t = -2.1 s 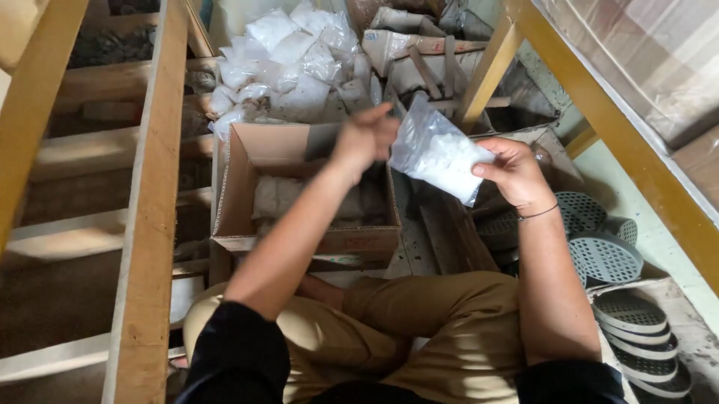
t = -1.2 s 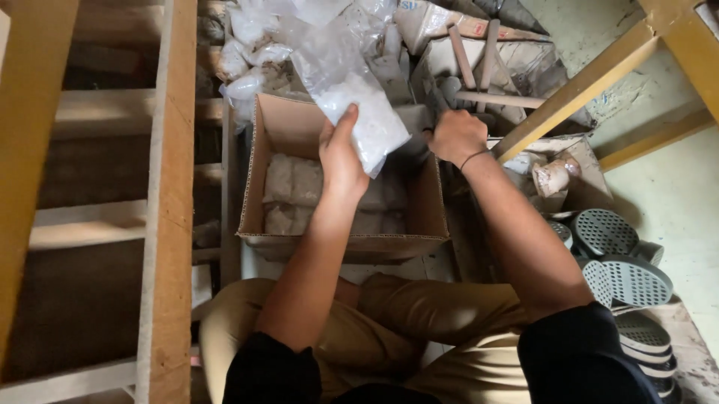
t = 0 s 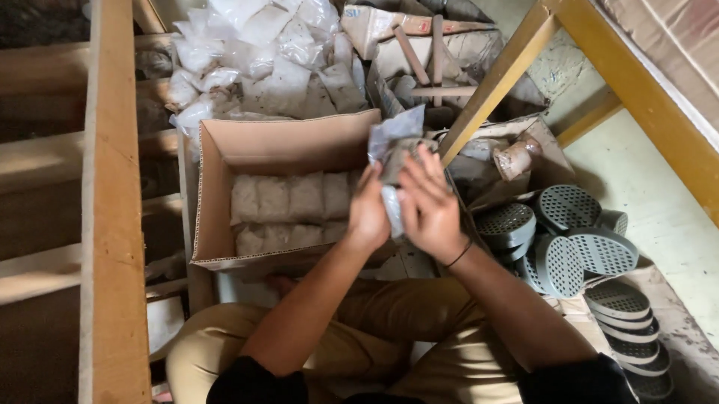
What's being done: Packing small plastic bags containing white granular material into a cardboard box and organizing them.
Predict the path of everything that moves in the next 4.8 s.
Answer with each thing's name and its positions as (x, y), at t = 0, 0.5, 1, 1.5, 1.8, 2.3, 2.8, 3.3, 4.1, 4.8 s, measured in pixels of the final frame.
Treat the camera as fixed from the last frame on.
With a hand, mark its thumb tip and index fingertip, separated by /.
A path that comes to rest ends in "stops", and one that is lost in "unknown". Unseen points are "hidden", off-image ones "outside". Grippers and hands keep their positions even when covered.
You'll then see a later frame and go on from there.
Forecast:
clear plastic bag of white granules: (393, 157) (383, 153) (383, 153) (368, 132) (342, 143) (371, 154) (365, 132) (359, 143) (331, 149) (331, 152)
gray wiping cloth: (403, 159) (396, 155) (392, 151) (370, 169) (377, 177) (396, 151) (357, 166) (358, 183) (384, 157) (397, 171)
left hand: (385, 159)/(392, 150) (378, 149)/(393, 145) (376, 143)/(392, 140) (352, 142)/(366, 142) (321, 135)/(350, 121) (357, 140)/(369, 142) (338, 142)/(374, 142) (304, 140)/(355, 129) (295, 127)/(327, 113) (286, 148)/(310, 127)
right hand: (398, 188)/(395, 171) (390, 185)/(391, 165) (382, 187)/(392, 153) (363, 208)/(375, 163) (377, 210)/(379, 177) (380, 192)/(399, 145) (352, 219)/(355, 172) (355, 235)/(354, 193) (384, 193)/(384, 165) (420, 174)/(414, 160)

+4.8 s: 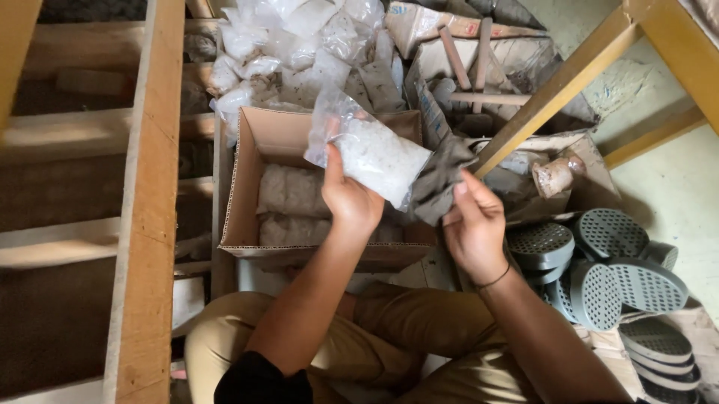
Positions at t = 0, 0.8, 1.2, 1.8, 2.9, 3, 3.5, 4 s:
clear plastic bag of white granules: (368, 151) (383, 153) (364, 147) (389, 160) (409, 173) (407, 169) (426, 189) (442, 220)
gray wiping cloth: (440, 180) (425, 206) (462, 190) (434, 213) (459, 206) (466, 214) (502, 180) (461, 163)
left hand: (324, 143)/(349, 124) (338, 154)/(367, 133) (317, 149)/(343, 126) (347, 158)/(368, 136) (376, 164)/(396, 144) (375, 153)/(397, 142) (402, 161)/(409, 162) (448, 182)/(455, 192)
right hand: (459, 184)/(454, 167) (415, 215)/(427, 202) (482, 171)/(496, 149) (431, 195)/(437, 179) (450, 199)/(458, 179) (452, 202)/(459, 180) (533, 182)/(527, 164) (453, 180)/(481, 121)

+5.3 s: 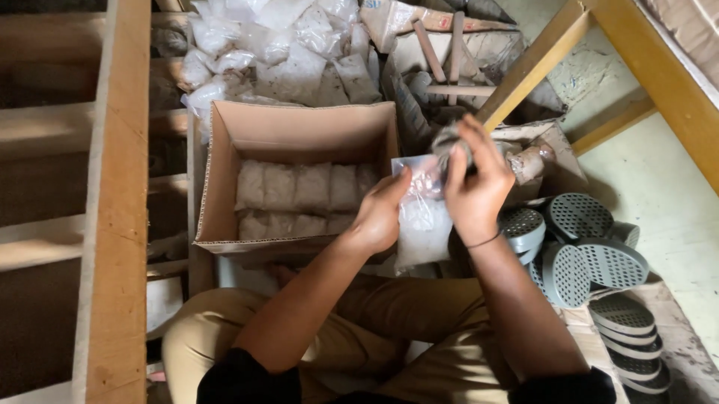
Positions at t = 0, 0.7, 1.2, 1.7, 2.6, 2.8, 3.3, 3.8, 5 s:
clear plastic bag of white granules: (422, 213) (415, 202) (413, 207) (404, 200) (392, 205) (395, 187) (400, 189) (410, 154) (410, 166)
gray wiping cloth: (449, 146) (457, 160) (437, 162) (412, 175) (402, 143) (417, 157) (444, 181) (421, 200) (390, 188)
left hand: (432, 159)/(432, 166) (394, 151)/(423, 139) (405, 161)/(432, 147) (397, 153)/(424, 139) (378, 145)/(390, 142) (373, 129)/(398, 130) (370, 140)/(402, 132) (404, 157)/(422, 141) (384, 148)/(404, 129)
right hand: (457, 142)/(454, 123) (469, 170)/(458, 164) (436, 165)/(443, 176) (420, 185)/(416, 177) (396, 146)/(387, 136) (418, 160)/(417, 161) (407, 188)/(418, 175) (410, 192)/(407, 180) (402, 191)/(388, 185)

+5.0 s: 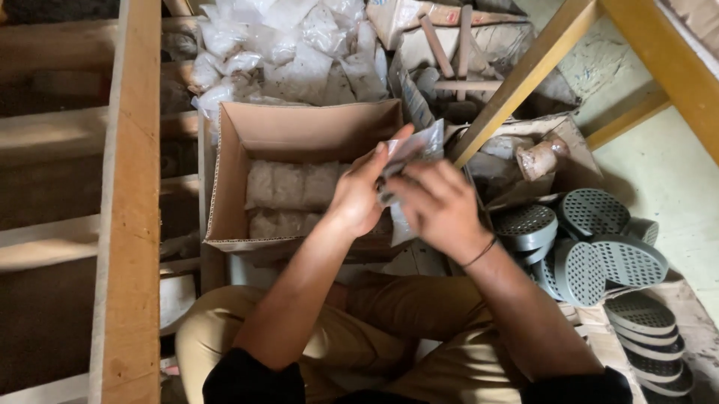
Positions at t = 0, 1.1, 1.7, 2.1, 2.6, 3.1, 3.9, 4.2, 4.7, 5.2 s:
clear plastic bag of white granules: (411, 163) (403, 198) (398, 159) (394, 164) (394, 180) (394, 181) (362, 149) (370, 166) (375, 143) (372, 139)
gray wiping cloth: (390, 185) (394, 159) (387, 178) (385, 177) (436, 153) (397, 174) (443, 184) (432, 203) (452, 179) (406, 183)
left hand: (385, 145)/(405, 126) (360, 149)/(390, 122) (382, 144)/(397, 126) (379, 155)/(400, 126) (363, 145)/(384, 115) (367, 144)/(387, 117) (294, 122)/(302, 89) (312, 123)/(328, 90) (391, 151)/(398, 132) (395, 141)/(388, 142)
right hand: (403, 188)/(388, 183) (410, 162)/(395, 148) (404, 187)/(380, 178) (396, 183)/(380, 173) (447, 162)/(433, 142) (416, 185)/(396, 178) (441, 174)/(440, 157) (421, 211)/(419, 195) (439, 165)/(440, 157) (421, 189)/(402, 173)

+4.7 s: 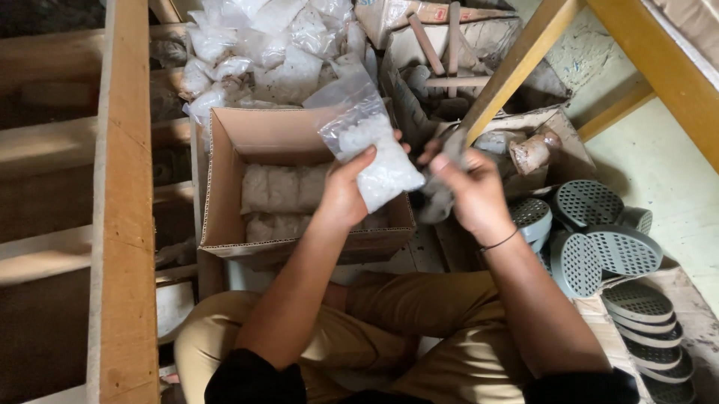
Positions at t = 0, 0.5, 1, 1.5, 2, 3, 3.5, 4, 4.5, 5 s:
clear plastic bag of white granules: (365, 140) (363, 136) (386, 148) (354, 139) (362, 143) (348, 141) (351, 137) (346, 139) (423, 178) (403, 175)
gray wiping cloth: (444, 174) (398, 179) (414, 166) (408, 173) (415, 175) (422, 190) (408, 194) (425, 179) (445, 177) (439, 205)
left hand: (382, 147)/(389, 128) (385, 138)/(379, 139) (404, 153)/(394, 150) (345, 129)/(375, 125) (352, 133)/(379, 133) (366, 154)/(368, 123) (365, 154)/(354, 131) (332, 133)/(327, 113) (421, 180)/(426, 149) (389, 163)/(381, 129)
right hand: (430, 160)/(432, 152) (413, 184)/(393, 169) (433, 175)/(413, 149) (418, 178)/(406, 167) (428, 180)/(417, 170) (396, 185)/(403, 183) (376, 197)/(385, 191) (407, 205)/(407, 188) (441, 175)/(437, 142) (410, 235)/(407, 204)

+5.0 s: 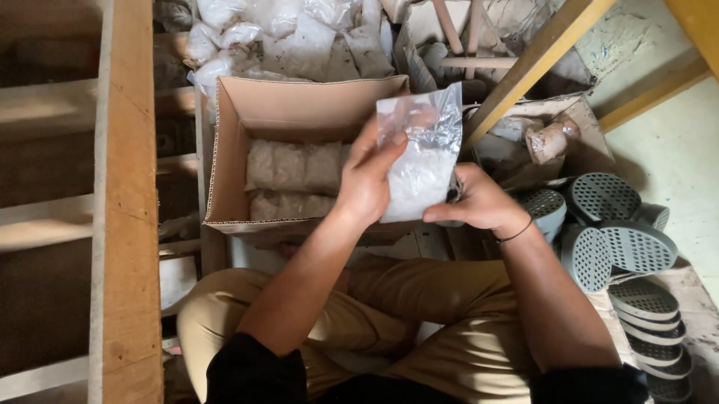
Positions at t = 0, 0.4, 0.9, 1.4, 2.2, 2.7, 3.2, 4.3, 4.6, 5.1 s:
clear plastic bag of white granules: (420, 157) (410, 169) (434, 149) (423, 153) (348, 159) (383, 200) (377, 195) stops
gray wiping cloth: (455, 191) (448, 190) (460, 182) (457, 169) (474, 159) (472, 167) (476, 173) (477, 167) (476, 170) (470, 167)
left hand: (407, 143)/(400, 107) (430, 178)/(433, 135) (437, 199)/(422, 121) (418, 173)/(413, 147) (329, 180)/(324, 172) (390, 216)/(375, 202) (368, 178)/(362, 181) (345, 235)/(360, 221) (358, 226)/(373, 216) (378, 224)/(387, 208)
right hand: (423, 220)/(422, 188) (417, 223)/(418, 201) (424, 192)/(431, 175) (423, 189)/(430, 176) (456, 164)/(457, 153) (452, 173)/(452, 167) (455, 180)/(454, 165) (454, 174)/(457, 163) (454, 177)/(457, 170) (449, 174)/(452, 168)

